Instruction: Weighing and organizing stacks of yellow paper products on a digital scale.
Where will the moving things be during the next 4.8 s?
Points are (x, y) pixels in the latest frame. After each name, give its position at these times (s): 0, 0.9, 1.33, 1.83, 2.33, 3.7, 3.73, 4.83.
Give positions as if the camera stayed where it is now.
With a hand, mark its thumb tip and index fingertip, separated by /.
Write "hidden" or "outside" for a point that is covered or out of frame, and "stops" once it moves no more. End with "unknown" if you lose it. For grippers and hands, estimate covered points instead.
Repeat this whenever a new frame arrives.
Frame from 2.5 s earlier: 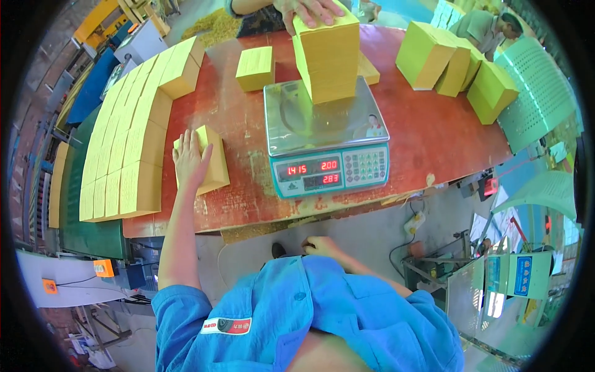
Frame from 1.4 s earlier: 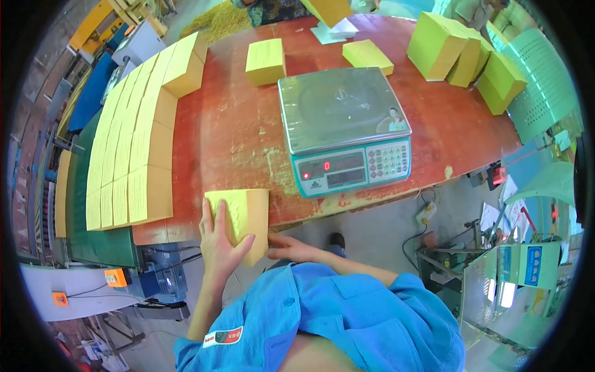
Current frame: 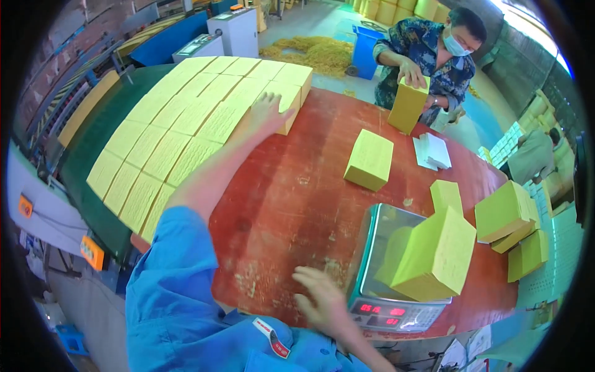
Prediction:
thick stack of yellow paper: (282, 105) (288, 283) (262, 310) (277, 327) (297, 330) (465, 230) (465, 230) hidden
left hand: (292, 112)/(277, 99) (254, 292)/(280, 263) (223, 318)/(237, 301) (242, 329)/(257, 313) (239, 329)/(262, 307) (473, 198)/(455, 200) (473, 196)/(455, 199) (242, 264)/(230, 242)
right hand: (303, 298)/(302, 279) (308, 280)/(318, 257) (284, 317)/(292, 288) (291, 339)/(305, 308) (343, 336)/(338, 313) (474, 243)/(461, 243) (474, 243)/(460, 243) (446, 294)/(454, 283)

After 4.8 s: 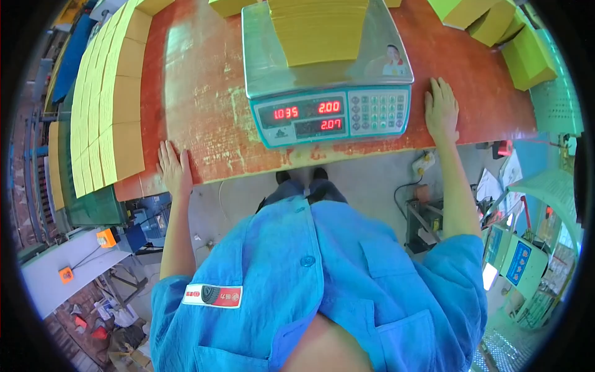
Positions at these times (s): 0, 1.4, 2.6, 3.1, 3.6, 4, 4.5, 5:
thin stack of yellow paper: hidden outside (206, 134) (242, 174) (194, 63) outside outside outside
left hand: (185, 150)/(167, 140) (227, 12)/(225, 4) (212, 162)/(210, 159) (243, 202)/(229, 190) (179, 101)/(189, 104) outside outside outside
right hand: (429, 95)/(435, 81) (437, 108)/(441, 91) (396, 130)/(389, 119) (271, 180)/(275, 174) (287, 92)/(293, 74) outside outside outside

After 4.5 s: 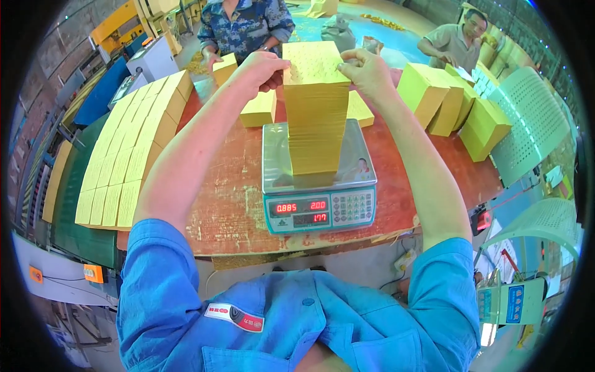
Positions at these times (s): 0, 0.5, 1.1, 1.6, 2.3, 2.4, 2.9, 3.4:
thick stack of yellow paper: (315, 152) (315, 152) (315, 152) (315, 152) (293, 175) (296, 173) (399, 180) (451, 165)
thick stack of yellow paper: (316, 107) (316, 107) (316, 107) (316, 107) (289, 127) (293, 127) (380, 152) (444, 138)
thin stack of yellow paper: (315, 64) (310, 75) (310, 75) (310, 75) (291, 96) (290, 95) (385, 126) (449, 121)
left hand: (288, 64)/(282, 72) (250, 91)/(253, 99) (211, 238)/(201, 225) (215, 101)/(221, 107) (273, 89)/(282, 103) (270, 89)/(281, 103) (354, 123)/(349, 131) (444, 123)/(439, 131)
right hand: (337, 67)/(340, 59) (363, 88)/(360, 86) (395, 178)/(394, 171) (357, 97)/(348, 97) (321, 205)/(314, 201) (315, 203)/(303, 200) (410, 203)/(397, 200) (461, 168)/(452, 171)

